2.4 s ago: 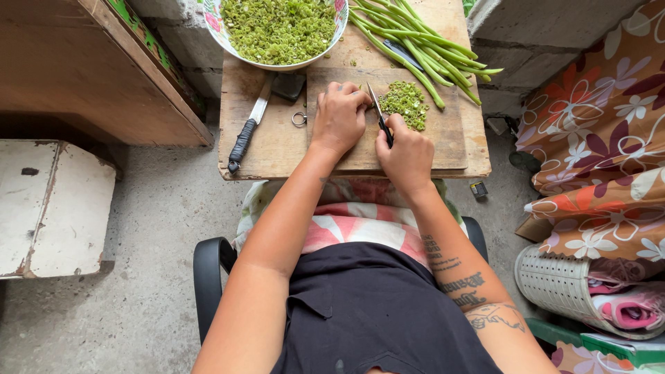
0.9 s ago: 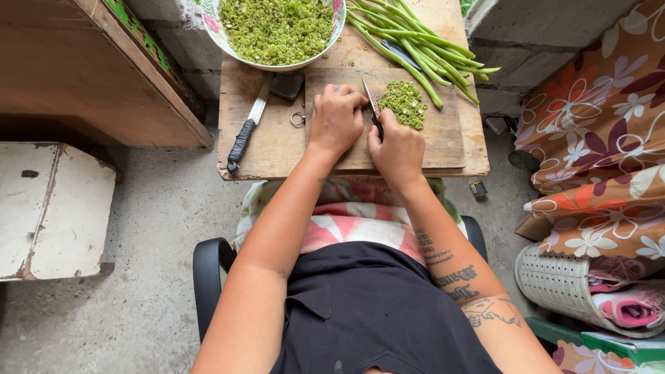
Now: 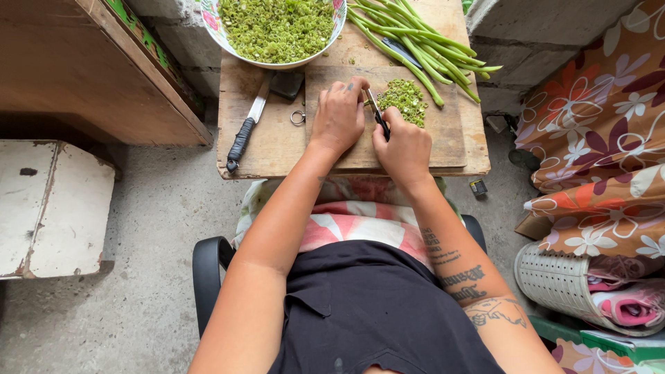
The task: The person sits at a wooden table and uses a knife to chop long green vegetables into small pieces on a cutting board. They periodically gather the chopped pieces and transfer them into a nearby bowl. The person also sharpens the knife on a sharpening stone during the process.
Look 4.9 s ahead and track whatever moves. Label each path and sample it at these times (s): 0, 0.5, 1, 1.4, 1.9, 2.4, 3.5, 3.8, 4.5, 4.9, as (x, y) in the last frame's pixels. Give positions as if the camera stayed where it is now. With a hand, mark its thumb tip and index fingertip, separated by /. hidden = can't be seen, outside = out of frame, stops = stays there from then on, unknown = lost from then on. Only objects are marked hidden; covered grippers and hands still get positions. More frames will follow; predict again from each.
left hand: (360, 105)/(364, 88) (360, 104)/(364, 89) (360, 105)/(364, 89) (360, 103)/(365, 89) (361, 103)/(364, 88) (361, 104)/(366, 86) (354, 103)/(350, 98) (352, 99)/(348, 96) (354, 103)/(350, 100) (354, 103)/(350, 102)

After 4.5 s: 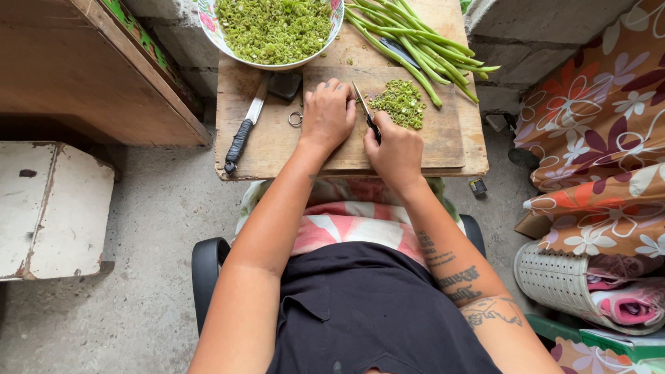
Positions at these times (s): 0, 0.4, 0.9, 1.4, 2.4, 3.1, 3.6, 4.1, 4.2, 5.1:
small black-handled paring knife: (368, 114) (369, 114) (373, 116) (369, 111) (380, 110) (437, 110) (430, 116) (442, 122) (441, 123) (400, 124)
small heap of chopped green beans: (400, 103) (400, 103) (400, 103) (400, 103) (400, 103) (400, 103) (400, 103) (411, 111) (411, 112) (389, 102)
left hand: (353, 103)/(349, 99) (353, 103)/(349, 101) (352, 104)/(348, 103) (346, 94)/(345, 91) (371, 96)/(373, 90) (238, 3)/outside (357, 87)/(348, 51) (421, 145)/(407, 63) (425, 141)/(413, 73) (392, 110)/(388, 88)
right hand: (368, 128)/(375, 125) (372, 129)/(378, 124) (375, 131)/(381, 126) (373, 122)/(379, 118) (396, 128)/(396, 122) (440, 125)/(444, 120) (431, 129)/(435, 122) (442, 136)/(448, 130) (441, 137)/(447, 131) (398, 138)/(404, 133)

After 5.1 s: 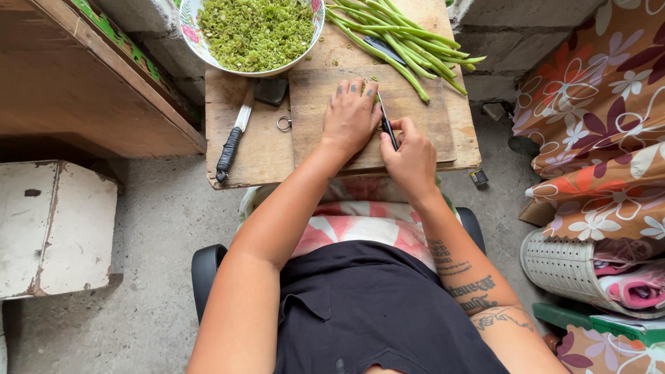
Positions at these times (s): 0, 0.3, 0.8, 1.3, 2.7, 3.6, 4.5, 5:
small black-handled paring knife: (386, 121) (373, 119) (384, 112) (312, 49) (421, 122) (421, 108) (372, 127) (365, 123)
left hand: (378, 107)/(372, 86) (367, 102)/(365, 82) (379, 94)/(376, 82) (301, 32)/(295, 20) (292, 10)/(307, 2) (357, 135)/(359, 88) (360, 117)/(362, 95) (355, 109)/(360, 97)
right hand: (384, 135)/(390, 130) (372, 131)/(379, 129) (385, 125)/(388, 123) (316, 59)/(321, 58) (434, 125)/(430, 117) (431, 118)/(437, 108) (374, 140)/(379, 134) (366, 136)/(369, 132)

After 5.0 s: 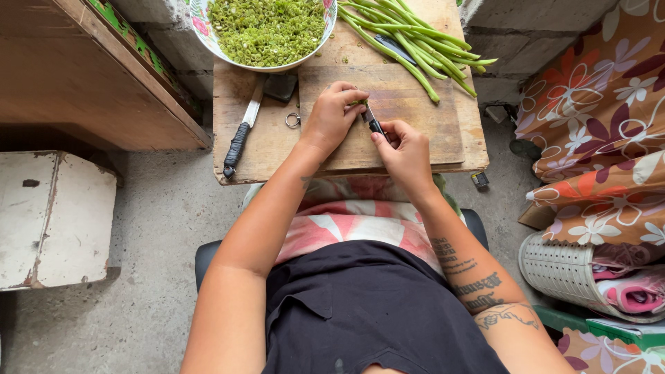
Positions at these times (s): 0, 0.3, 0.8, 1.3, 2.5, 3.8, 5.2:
small black-handled paring knife: (372, 121) (370, 98) (319, 60) (360, 134) (362, 115) (346, 83) (385, 88)
long knife with black wrapped handle: (246, 123) (246, 123) (246, 123) (246, 123) (246, 123) (246, 123) (333, 93)
left hand: (362, 107)/(367, 94) (360, 83)/(363, 69) (254, 35)/(244, 17) (293, 9)/(298, 0) (352, 103)/(353, 85) (260, 29)/(266, 29) (315, 131)/(332, 140)
right hand: (373, 134)/(376, 130) (372, 112)/(374, 108) (326, 76)/(330, 71) (372, 145)/(373, 133) (362, 128)/(368, 126) (355, 100)/(358, 96) (391, 100)/(386, 100)

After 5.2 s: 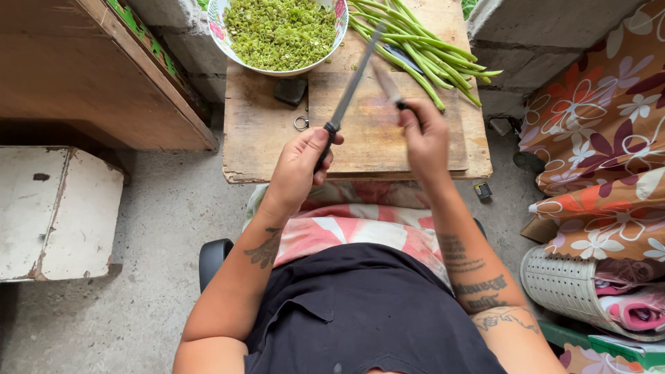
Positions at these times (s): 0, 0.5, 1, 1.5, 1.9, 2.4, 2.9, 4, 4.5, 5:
small black-handled paring knife: (395, 96) (381, 113) (374, 119) (375, 129) (385, 120) (410, 103) (394, 116) (383, 129) stops
long knife with black wrapped handle: (346, 99) (369, 94) (360, 90) (345, 92) (374, 107) (370, 107) (374, 103) (356, 93) (347, 84) (350, 87)
left hand: (326, 134)/(342, 144) (339, 125)/(349, 132) (335, 123)/(344, 126) (332, 129)/(335, 128) (348, 143)/(349, 139) (350, 143)/(359, 145) (348, 137)/(359, 139) (338, 127)/(345, 125) (335, 117)/(340, 117) (341, 123)/(341, 119)
right hand: (401, 108)/(396, 108) (387, 127)/(385, 120) (383, 140)/(383, 130) (380, 149)/(376, 144) (388, 137)/(380, 135) (405, 114)/(404, 108) (396, 129)/(395, 118) (389, 149)/(390, 138) (383, 146)/(380, 143) (382, 139)/(374, 141)

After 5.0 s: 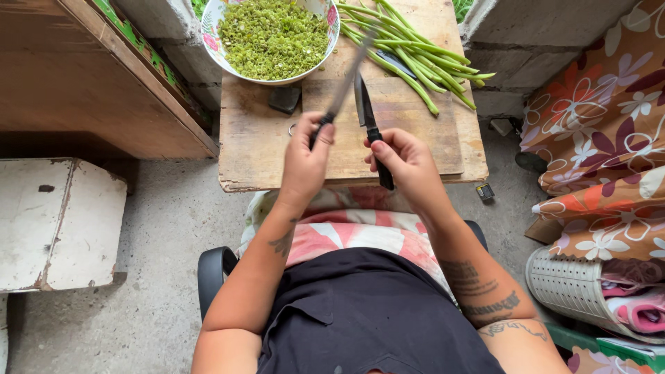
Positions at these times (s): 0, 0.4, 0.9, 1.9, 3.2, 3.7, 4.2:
small black-handled paring knife: (372, 130) (397, 98) (393, 102) (372, 123) (384, 119) (379, 124) (396, 96)
long knife with black wrapped handle: (342, 92) (373, 112) (366, 107) (346, 100) (365, 105) (352, 89) (347, 122)
left hand: (334, 128)/(334, 125) (344, 145)/(355, 148) (344, 143)/(356, 148) (331, 130)/(339, 132) (340, 139)/(354, 144) (340, 131)/(339, 125) (319, 157)/(331, 161)
right hand: (374, 143)/(367, 145) (392, 112)/(388, 111) (388, 112)/(387, 104) (375, 140)/(375, 133) (387, 133)/(387, 121) (383, 142)/(372, 140) (399, 108)/(399, 105)

